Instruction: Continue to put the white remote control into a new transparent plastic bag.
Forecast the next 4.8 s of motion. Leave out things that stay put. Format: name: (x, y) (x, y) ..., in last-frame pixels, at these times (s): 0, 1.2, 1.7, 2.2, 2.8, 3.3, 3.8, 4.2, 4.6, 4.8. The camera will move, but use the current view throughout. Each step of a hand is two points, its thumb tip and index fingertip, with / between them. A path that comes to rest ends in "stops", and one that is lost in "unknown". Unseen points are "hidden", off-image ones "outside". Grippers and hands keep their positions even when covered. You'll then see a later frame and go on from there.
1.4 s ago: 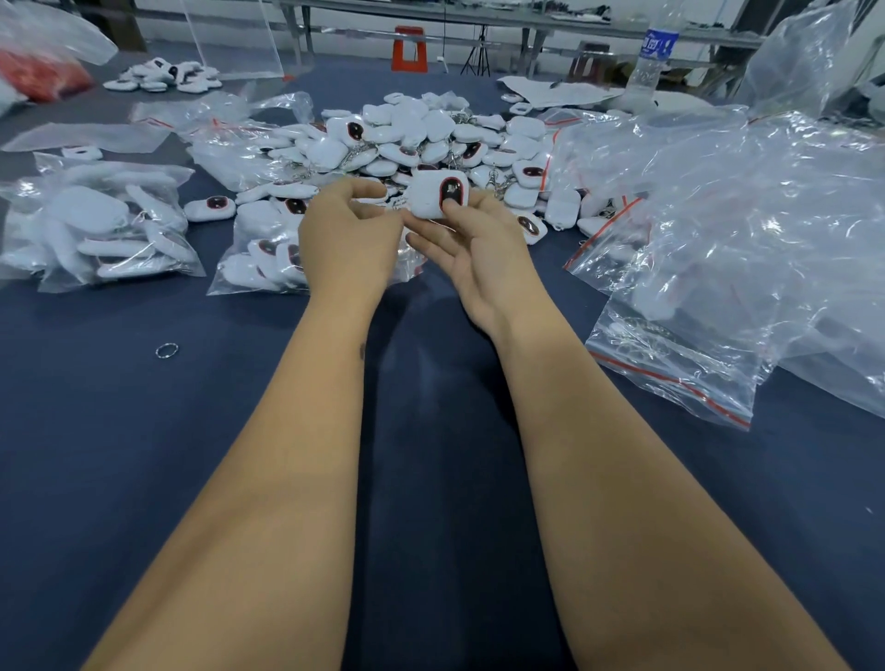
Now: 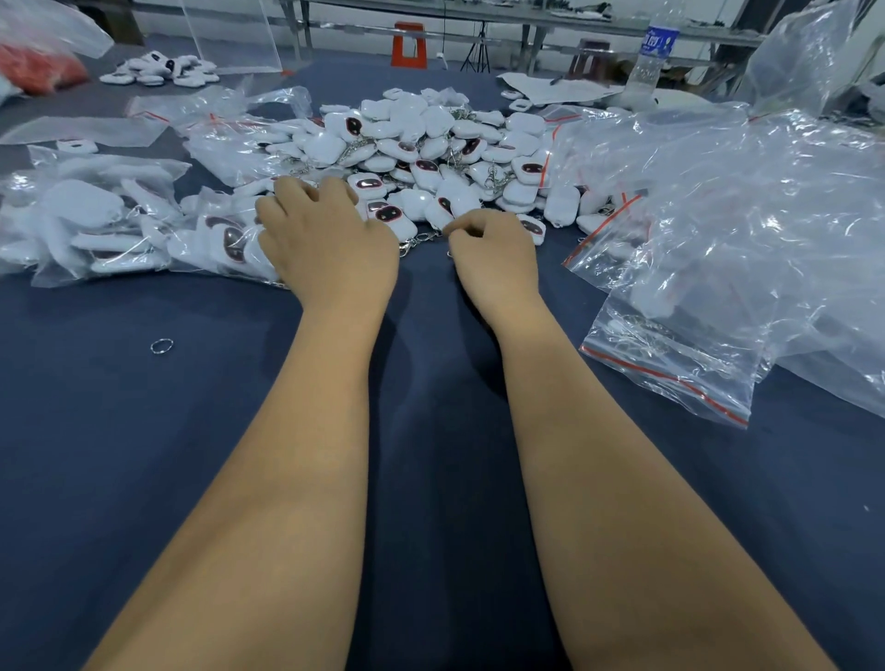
white remote control with dark red button panel: hidden (441, 226) (444, 231) (440, 233) (439, 230) (444, 227) (445, 228) (441, 229) (420, 210) (414, 197)
left hand: (352, 226)/(344, 198) (435, 233)/(434, 214) (446, 247)/(455, 209) (442, 252)/(442, 216) (439, 251)/(439, 220) (441, 234)/(449, 217) (442, 233)/(446, 225) (435, 228)/(437, 225) (416, 206)/(410, 196) (408, 203)/(390, 180)
right hand: (467, 245)/(444, 237) (450, 219)/(451, 198) (460, 209)/(447, 207) (453, 231)/(436, 213) (443, 231)/(434, 212) (455, 243)/(442, 212) (458, 253)/(441, 220) (457, 250)/(439, 219) (439, 243)/(434, 213) (429, 241)/(420, 233)

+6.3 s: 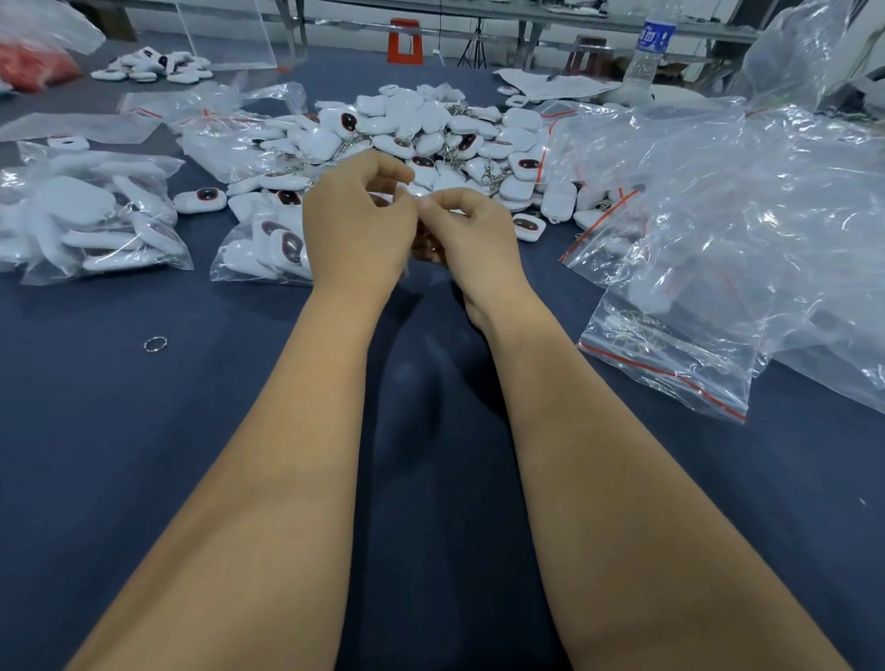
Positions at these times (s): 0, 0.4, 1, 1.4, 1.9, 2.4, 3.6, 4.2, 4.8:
white remote control with dark red button panel: (527, 227) (527, 227) (491, 233) (467, 236) (468, 232) (429, 217) (429, 228) (429, 229) (431, 214)
clear zip bag filled with white remotes: (297, 242) (293, 241) (251, 243) stops
left hand: (398, 193)/(414, 174) (403, 204)/(425, 191) (359, 233)/(364, 232) (396, 208)/(433, 202) (418, 232)/(427, 211) (421, 218)/(438, 198) (423, 232)/(446, 208) (420, 224)/(436, 202) (427, 207)/(434, 197)
right hand: (423, 209)/(415, 212) (396, 264)/(395, 254) (492, 239)/(505, 200) (490, 230)/(478, 201) (458, 229)/(478, 232) (423, 242)/(418, 217) (431, 222)/(420, 225) (432, 223)/(419, 223) (422, 235)/(418, 218)

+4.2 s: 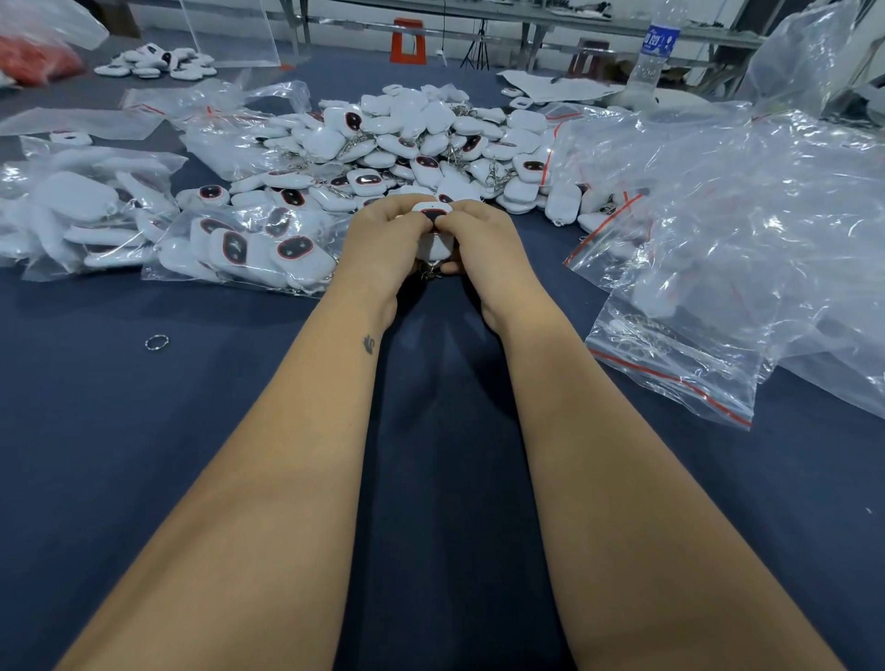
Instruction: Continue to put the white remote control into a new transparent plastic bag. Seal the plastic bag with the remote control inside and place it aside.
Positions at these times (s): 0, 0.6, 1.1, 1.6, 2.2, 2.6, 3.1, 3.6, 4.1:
white remote control with dark red button panel: (434, 230) (437, 215) (430, 212) (444, 187) (411, 218) (410, 217) (409, 215) (474, 231) hidden
clear zip bag filled with white remotes: (254, 245) (254, 245) (254, 245) (254, 245) (248, 244) (325, 248) (363, 249) (434, 283) (441, 310)
left hand: (425, 225)/(441, 203) (432, 208)/(439, 198) (410, 220)/(410, 196) (326, 167)/(331, 144) (351, 216)/(359, 219) (439, 194)/(448, 227) (327, 188)/(343, 217) (404, 192)/(417, 230) (427, 227)/(434, 240)
right hand: (436, 223)/(424, 223) (426, 236)/(423, 219) (463, 205)/(460, 203) (461, 204)/(469, 201) (438, 207)/(444, 212) (442, 215)/(434, 215) (424, 235)/(429, 250) (495, 180)/(475, 202) (444, 197)/(440, 229)

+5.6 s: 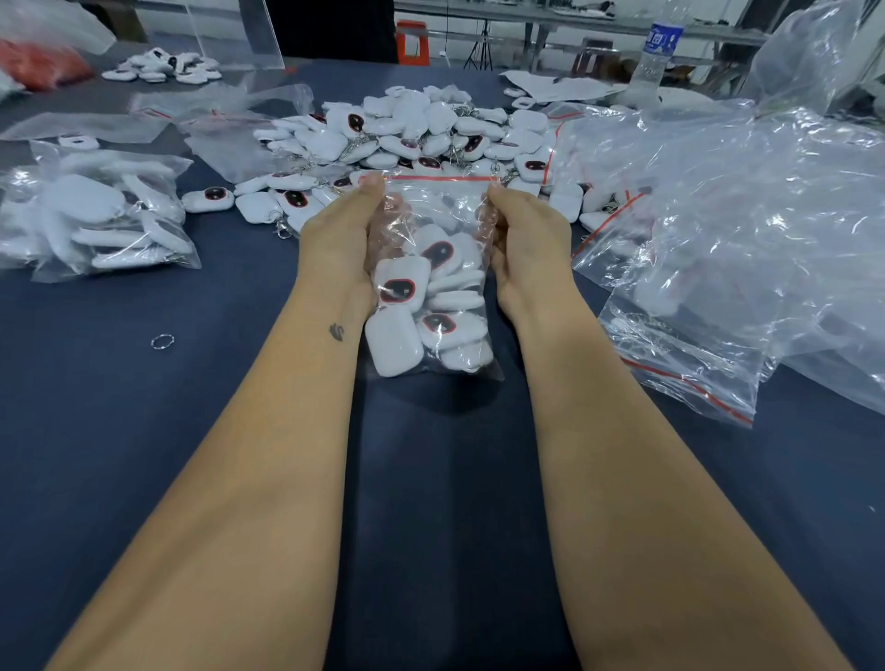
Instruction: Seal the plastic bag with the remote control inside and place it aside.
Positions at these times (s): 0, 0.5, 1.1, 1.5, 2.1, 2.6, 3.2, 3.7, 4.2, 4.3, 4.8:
clear zip bag filled with white remotes: (433, 281) (432, 279) (433, 280) (436, 283) (438, 293) (438, 287) (394, 261) (143, 241) (88, 259) stops
clear zip bag with red seal: (684, 336) (684, 336) (684, 336) (684, 336) (684, 336) (684, 336) (684, 336) (684, 336) (684, 336) (692, 323) (525, 273)
left hand: (388, 186)/(394, 201) (381, 188)/(384, 198) (391, 188)/(399, 200) (414, 190)/(414, 207) (435, 220)/(406, 198) (422, 207)/(418, 185) (308, 173)/(310, 148) (62, 139)/outside (443, 237)/(468, 217) (453, 250)/(480, 236) (386, 237)/(375, 217)
right hand: (482, 196)/(488, 204) (476, 200)/(477, 210) (461, 204)/(458, 206) (448, 201)/(443, 211) (436, 215)/(431, 212) (458, 201)/(449, 211) (385, 255)/(402, 222) (137, 212)/(158, 175) (542, 237)/(550, 207) (547, 269)/(569, 247) (396, 242)/(396, 212)

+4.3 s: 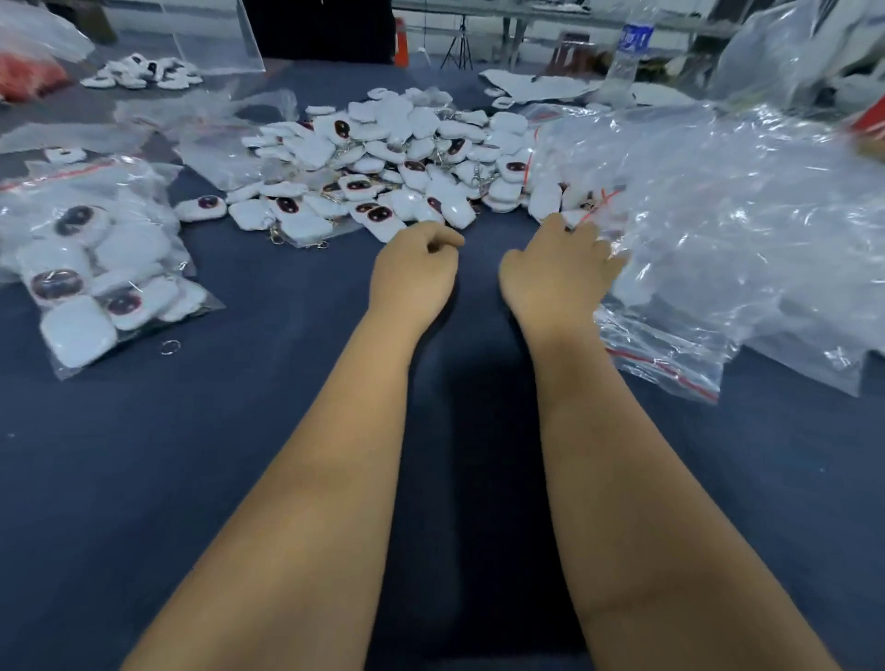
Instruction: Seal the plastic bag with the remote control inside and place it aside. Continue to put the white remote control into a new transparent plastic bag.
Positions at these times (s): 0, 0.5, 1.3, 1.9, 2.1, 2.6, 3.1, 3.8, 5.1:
clear zip bag with red seal: (661, 311) (509, 271) (435, 208) (421, 199) (438, 207) (166, 120) (294, 201) (328, 223) (347, 224)
white remote control with metal clasp: (380, 219) (380, 219) (380, 219) (380, 219) (380, 219) (380, 219) (392, 238) (421, 250) (422, 234)
left hand: (441, 250)/(466, 237) (378, 240)/(367, 222) (388, 211)/(390, 216) (372, 217)/(391, 220) (411, 235)/(407, 217) (231, 208)/(217, 161) (250, 245)/(249, 127) (311, 249)/(356, 218) (407, 236)/(415, 249)
right hand: (530, 265)/(550, 244) (388, 245)/(387, 218) (373, 236)/(383, 237) (436, 223)/(446, 230) (467, 225)/(481, 215) (444, 238)/(443, 192) (386, 248)/(405, 264) (404, 263)/(428, 209) (425, 231)/(413, 227)

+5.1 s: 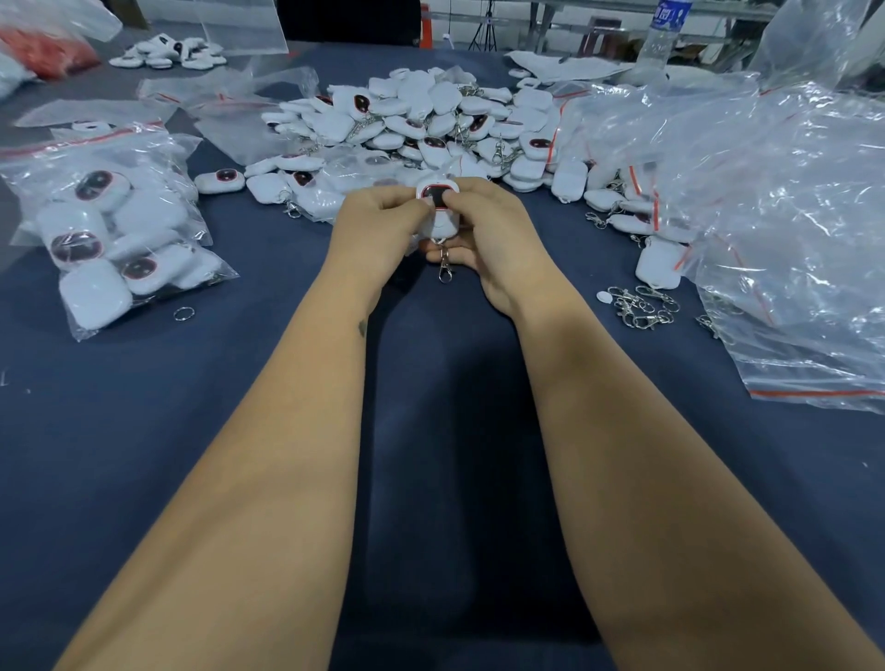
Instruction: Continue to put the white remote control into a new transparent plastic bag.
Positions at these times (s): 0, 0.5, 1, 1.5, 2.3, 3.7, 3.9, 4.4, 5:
clear zip bag with red seal: (362, 187) (363, 186) (361, 186) (356, 206) (388, 214) (306, 211) (309, 209) (322, 207) (330, 207)
white remote control with metal clasp: (440, 208) (441, 213) (437, 209) (488, 167) (429, 209) (289, 243) (294, 238) (311, 230) (317, 230)
white remote control with metal clasp: hidden hidden hidden hidden hidden (467, 182) (457, 223) (453, 195) (439, 209)
left hand: (424, 209)/(433, 223) (436, 212)/(434, 232) (428, 200)/(434, 218) (412, 232)/(412, 182) (394, 183)/(404, 182) (368, 233)/(373, 194) (369, 225)/(384, 193) (387, 221)/(399, 186) (410, 208)/(428, 209)
right hand: (443, 203)/(431, 199) (442, 206)/(432, 203) (439, 225)/(427, 205) (474, 184)/(481, 174) (429, 182)/(451, 234) (412, 237)/(432, 177) (450, 214)/(453, 184) (444, 205)/(464, 197) (440, 229)/(436, 191)

